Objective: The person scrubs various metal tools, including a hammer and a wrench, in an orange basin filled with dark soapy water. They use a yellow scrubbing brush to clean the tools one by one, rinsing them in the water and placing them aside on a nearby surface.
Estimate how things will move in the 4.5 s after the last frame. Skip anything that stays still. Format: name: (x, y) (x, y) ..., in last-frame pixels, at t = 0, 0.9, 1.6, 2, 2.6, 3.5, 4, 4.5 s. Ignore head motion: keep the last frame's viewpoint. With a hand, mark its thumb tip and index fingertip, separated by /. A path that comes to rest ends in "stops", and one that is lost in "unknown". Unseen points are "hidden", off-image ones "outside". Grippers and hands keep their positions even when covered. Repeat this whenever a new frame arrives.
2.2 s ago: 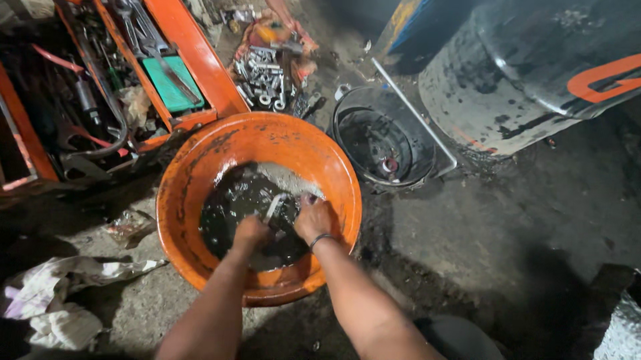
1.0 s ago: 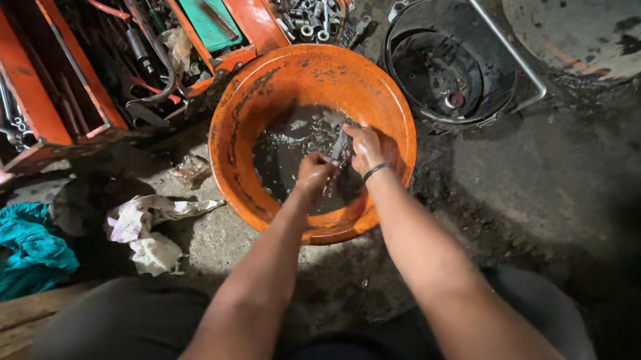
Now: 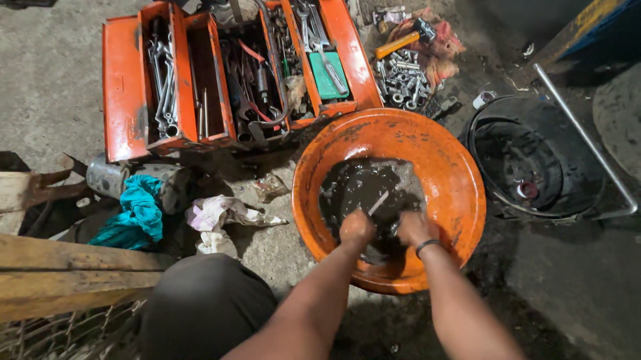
purple and white toothbrush: (376, 207) hidden (364, 194) (377, 187) (373, 190) (388, 185) stops
left hand: (369, 219)/(362, 219) (371, 220)/(361, 222) (371, 195)/(375, 197) (381, 191)/(386, 195) (382, 196)/(389, 204) (388, 197)/(393, 206) (399, 209)/(396, 206) (403, 201)/(410, 211)
right hand: (404, 228)/(403, 221) (391, 231)/(389, 222) (376, 208)/(378, 205) (397, 201)/(398, 206) (383, 202)/(389, 210) (399, 197)/(389, 207) (401, 196)/(393, 203) (406, 194)/(411, 201)

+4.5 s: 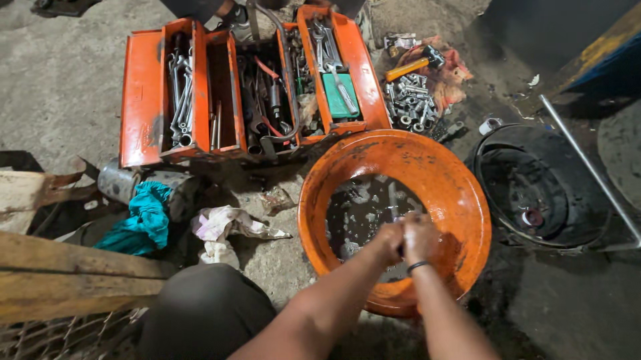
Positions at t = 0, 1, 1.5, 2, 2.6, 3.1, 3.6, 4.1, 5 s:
purple and white toothbrush: (393, 206) (391, 210) (378, 217) (392, 205) (388, 199) (384, 205) (380, 211) (377, 216) (381, 195)
left hand: (406, 219)/(412, 230) (392, 232)/(381, 226) (378, 229)/(371, 233) (388, 214)/(392, 223) (393, 211)/(396, 214) (383, 211)/(386, 224) (404, 233)/(399, 239) (379, 225)/(377, 233) (383, 207)/(390, 217)
right hand: (409, 213)/(414, 220) (417, 238)/(420, 238) (394, 247)/(394, 244) (396, 223)/(401, 221) (388, 217)/(388, 229) (385, 226)/(383, 233) (414, 235)/(414, 233) (399, 242)/(406, 237) (392, 211)/(390, 213)

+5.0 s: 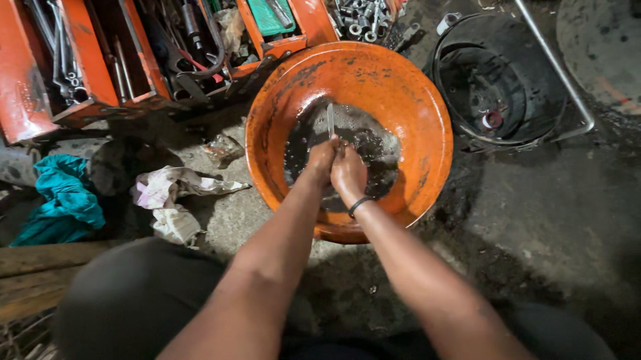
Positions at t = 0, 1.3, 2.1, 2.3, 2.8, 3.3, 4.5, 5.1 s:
purple and white toothbrush: (332, 126) (318, 137) (397, 30) (397, 9) outside outside stops
left hand: (337, 139)/(346, 149) (326, 141)/(329, 151) (340, 137)/(318, 126) (347, 151)/(329, 144) (345, 156)/(318, 143) (347, 168)/(327, 154) (334, 186)/(330, 185) (336, 177)/(333, 181)
right hand: (343, 143)/(344, 145) (340, 165)/(339, 155) (392, 55)/(390, 57) (399, 23)/(397, 25) (389, 3)/(386, 8) (343, 97)/(345, 99) (350, 187)/(351, 191) (358, 171)/(364, 167)

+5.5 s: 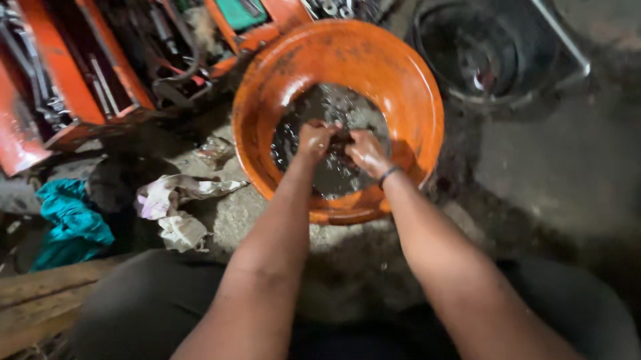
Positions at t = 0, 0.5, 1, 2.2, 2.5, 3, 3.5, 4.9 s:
metal feeler gauge with thin blades: (340, 136) (335, 140) (330, 133) (348, 126) (345, 122) (346, 114) (343, 121) (339, 121)
left hand: (337, 127)/(330, 130) (329, 134)/(327, 132) (334, 134)/(326, 134) (334, 127)/(332, 130) (329, 117)/(328, 121) (333, 124)/(330, 124) (328, 131)/(327, 129) (317, 126)/(312, 125)
right hand: (344, 149)/(337, 147) (342, 145)/(341, 142) (343, 149)/(337, 146) (365, 121)/(364, 118) (364, 122)/(360, 119) (343, 124)/(343, 126) (339, 132)/(336, 134) (366, 125)/(367, 128)

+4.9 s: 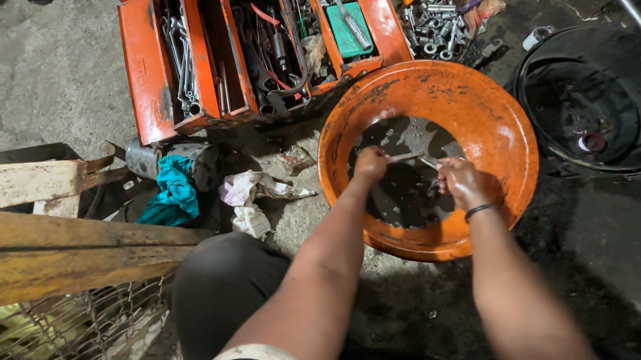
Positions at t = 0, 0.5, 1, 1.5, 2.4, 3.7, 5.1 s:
metal feeler gauge with thin blades: (411, 157) (412, 173) (386, 168) (381, 170) (389, 174) (384, 171) (421, 198)
left hand: (388, 158)/(383, 158) (401, 184)/(401, 185) (385, 178)/(383, 176) (389, 170)/(387, 173) (397, 177)/(397, 174) (374, 173)/(374, 178) (417, 205)/(418, 197)
right hand: (438, 165)/(439, 168) (424, 170)/(425, 170) (412, 198)/(410, 191) (404, 177)/(410, 171) (429, 198)/(435, 188) (418, 201)/(423, 191) (419, 188)/(437, 189)

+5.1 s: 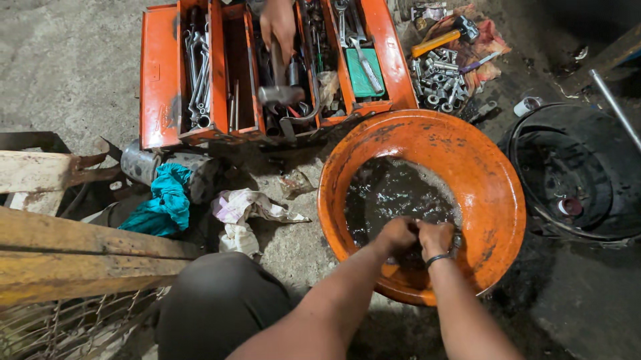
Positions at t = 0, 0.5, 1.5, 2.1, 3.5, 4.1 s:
metal feeler gauge with thin blades: (417, 229) (407, 220) hidden (424, 251) (409, 202) (408, 198)
left hand: (412, 236)/(414, 227) (394, 228)/(388, 221) (396, 222)/(385, 192) (397, 229)/(405, 197) (395, 190)/(394, 183) (399, 186)/(397, 184)
right hand: (416, 219)/(433, 222) (421, 223)/(426, 220) (414, 222)/(425, 222) (416, 225)/(418, 224) (406, 198)/(409, 200) (408, 197)/(409, 195)

